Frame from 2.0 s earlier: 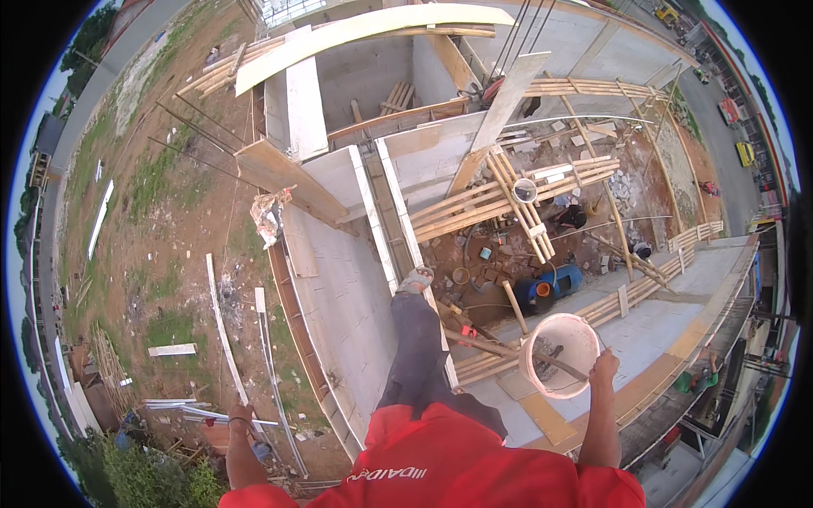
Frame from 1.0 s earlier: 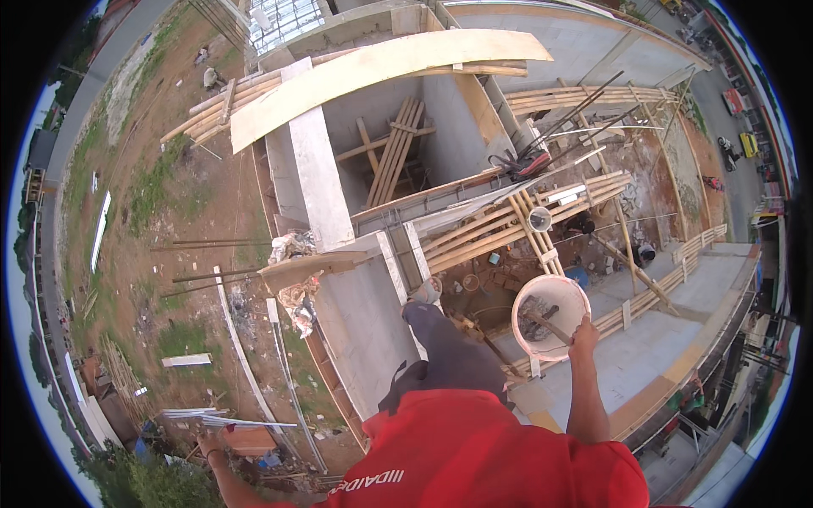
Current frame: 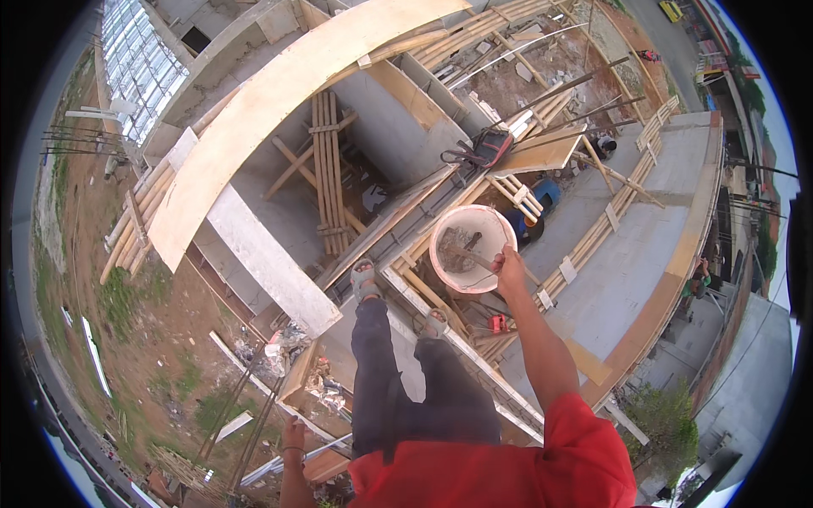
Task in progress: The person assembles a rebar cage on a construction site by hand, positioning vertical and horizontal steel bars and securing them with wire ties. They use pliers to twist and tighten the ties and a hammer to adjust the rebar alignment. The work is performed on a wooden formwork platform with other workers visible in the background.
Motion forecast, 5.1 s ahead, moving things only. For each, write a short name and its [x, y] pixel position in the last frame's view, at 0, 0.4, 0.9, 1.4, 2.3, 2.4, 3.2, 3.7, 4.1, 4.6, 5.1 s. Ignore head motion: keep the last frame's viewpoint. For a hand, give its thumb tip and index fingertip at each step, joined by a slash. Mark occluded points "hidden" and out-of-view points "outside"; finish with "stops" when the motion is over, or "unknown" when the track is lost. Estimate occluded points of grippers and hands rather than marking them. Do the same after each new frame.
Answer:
pale pink plastic bucket: [473, 249] [447, 208] [449, 199] [457, 194] stops
long dark steel pliers: hidden hidden hidden hidden hidden hidden [455, 258] [402, 286] [393, 274] [385, 273] [387, 283]
wooden-handled hammer: [479, 258] [449, 217] [449, 206] [455, 205] [463, 205] stops
left hand: [301, 424]/[299, 416] [279, 434]/[276, 435] [309, 409]/[308, 405] [324, 339]/[323, 333] [356, 319]/[354, 314] [357, 319]/[355, 314] [375, 301]/[371, 296] [380, 324]/[378, 322] [383, 299]/[386, 304] [388, 303]/[391, 307] [382, 275]/[399, 275]
right hand: [507, 244]/[500, 250] [480, 212]/[473, 220] [487, 194]/[480, 200] [481, 193]/[474, 197] [443, 205]/[447, 207] [446, 205]/[450, 207] [455, 277]/[449, 273] [418, 297]/[421, 291] [408, 278]/[408, 266] [400, 278]/[401, 269] [385, 282]/[387, 287]

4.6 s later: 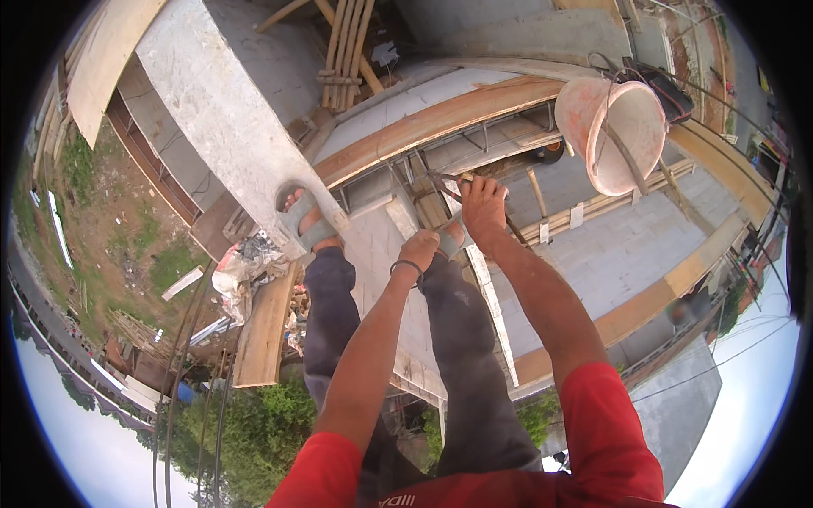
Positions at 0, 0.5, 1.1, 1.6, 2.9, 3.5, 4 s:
long dark steel pliers: [447, 185] [448, 206] [456, 217] [447, 204] [429, 231] [418, 234] [484, 227]
left hand: [436, 238]/[436, 241] [438, 184]/[463, 192] [449, 181]/[458, 194] [447, 184]/[457, 198] [437, 192]/[439, 212] [414, 199]/[422, 210] [433, 180]/[430, 189]
right hand: [473, 204]/[477, 189] [447, 204]/[446, 211] [456, 211]/[457, 226] [445, 219]/[455, 226] [439, 221]/[422, 242] [420, 258]/[420, 256] [462, 248]/[463, 235]

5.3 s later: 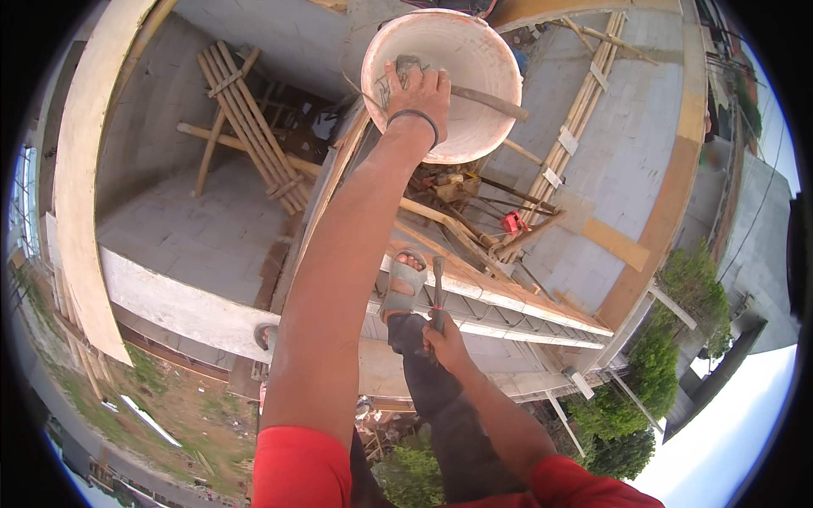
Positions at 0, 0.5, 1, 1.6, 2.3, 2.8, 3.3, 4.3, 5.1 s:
long dark steel pliers: [438, 298] [371, 324] [339, 320] [342, 311] [349, 316] [349, 317] [352, 312] [377, 298] [394, 128]
left hand: [432, 117]/[436, 76] [295, 253]/[292, 244] [317, 316]/[317, 316] [339, 296]/[351, 306] [343, 284]/[353, 290] [348, 285]/[359, 290] [342, 283]/[362, 290] [264, 284]/[272, 290] [323, 294]/[326, 291]
right hand: [426, 328]/[428, 320] [369, 340]/[374, 333] [332, 327]/[336, 327] [347, 300]/[341, 314] [361, 305]/[361, 327] [366, 311]/[354, 331] [367, 317]/[353, 336] [382, 308]/[381, 309] [358, 184]/[352, 173]

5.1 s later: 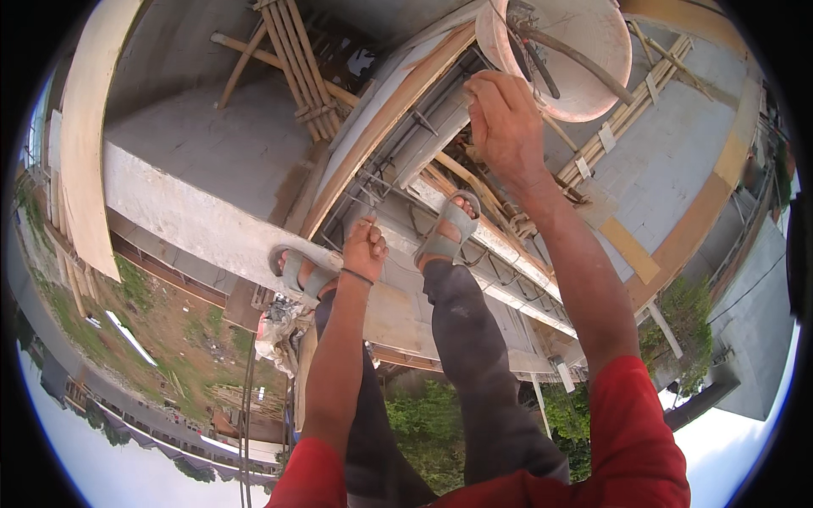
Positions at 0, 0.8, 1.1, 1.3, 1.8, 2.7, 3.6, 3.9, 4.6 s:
long dark steel pliers: [533, 61] hidden hidden hidden hidden hidden [574, 48] [566, 152] [374, 246]
left hand: [365, 221]/[370, 218] [351, 209]/[349, 204] [368, 213]/[361, 201] [373, 210]/[360, 197] [366, 205]/[354, 196] [341, 201]/[352, 201] [365, 198]/[357, 207] [361, 201]/[358, 209] [364, 211]/[377, 229]
right hand: [471, 103]/[470, 89] [394, 224]/[399, 228] [388, 222]/[392, 220] [388, 215]/[392, 207] [375, 194]/[373, 190] [410, 238]/[400, 223] [594, 69]/[606, 73] [588, 183]/[597, 185] [379, 239]/[386, 238]

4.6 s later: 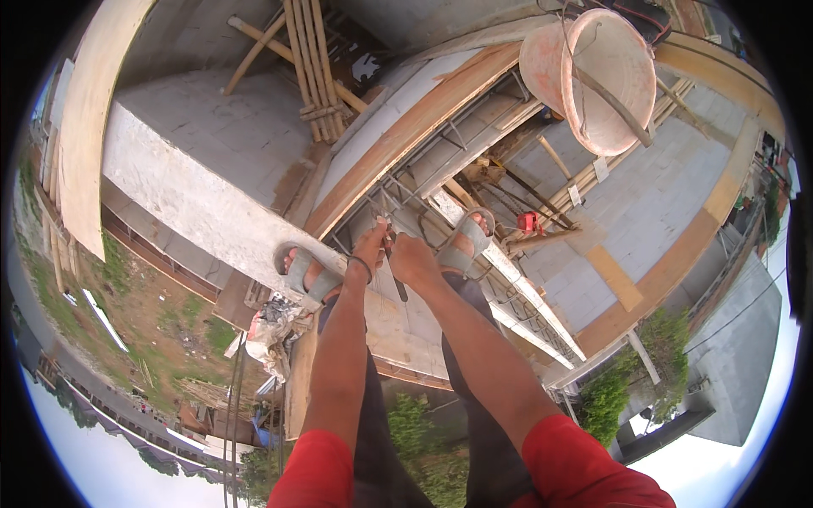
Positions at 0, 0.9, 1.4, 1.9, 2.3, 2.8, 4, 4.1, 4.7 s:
long dark steel pliers: [393, 254] [388, 241] [382, 247] [388, 251] [385, 257] [377, 258] stops
left hand: [380, 218]/[390, 237] [387, 207]/[399, 221] [381, 208]/[390, 222] [390, 207]/[392, 221] [389, 212]/[392, 225] [388, 216]/[384, 227] [363, 225]/[366, 234] stops
right hand: [396, 247]/[402, 247] [388, 243]/[388, 252] [394, 244]/[381, 265] [395, 238]/[388, 270] [397, 243]/[380, 274] [401, 265]/[364, 275] [379, 274]/[380, 263] [377, 276]/[377, 267] [411, 279]/[411, 283]

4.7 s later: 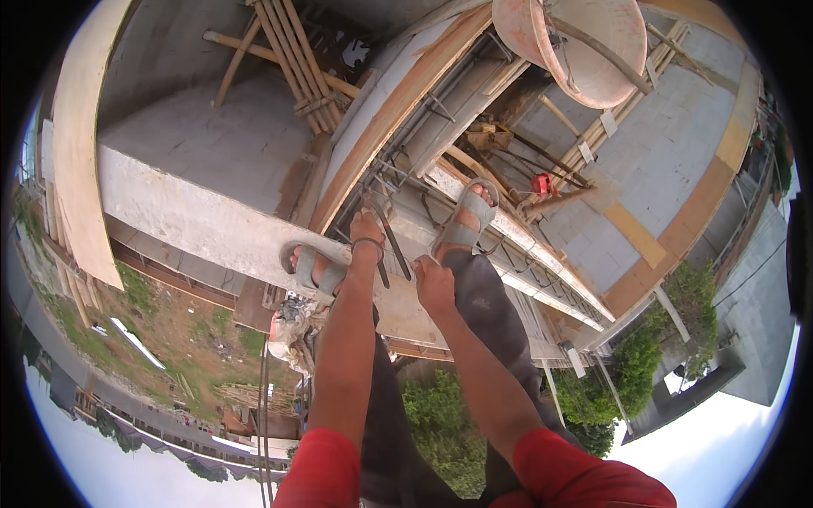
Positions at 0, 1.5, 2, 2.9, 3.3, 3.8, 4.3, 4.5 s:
long dark steel pliers: [385, 237] [403, 239] [422, 252] [426, 198] [449, 197] [425, 215] stops
left hand: [365, 210]/[373, 217] [360, 199]/[362, 203] [359, 190]/[360, 194] [370, 224]/[377, 228] [374, 205]/[381, 210] [382, 186]/[389, 188] [371, 187]/[369, 176] [376, 197]/[372, 186]
right hand: [417, 261]/[418, 265] [402, 272]/[400, 265] [414, 276]/[412, 268] [413, 228]/[434, 217] [418, 215]/[443, 215] [420, 234]/[410, 245] [429, 187]/[430, 187] [418, 172]/[421, 175]

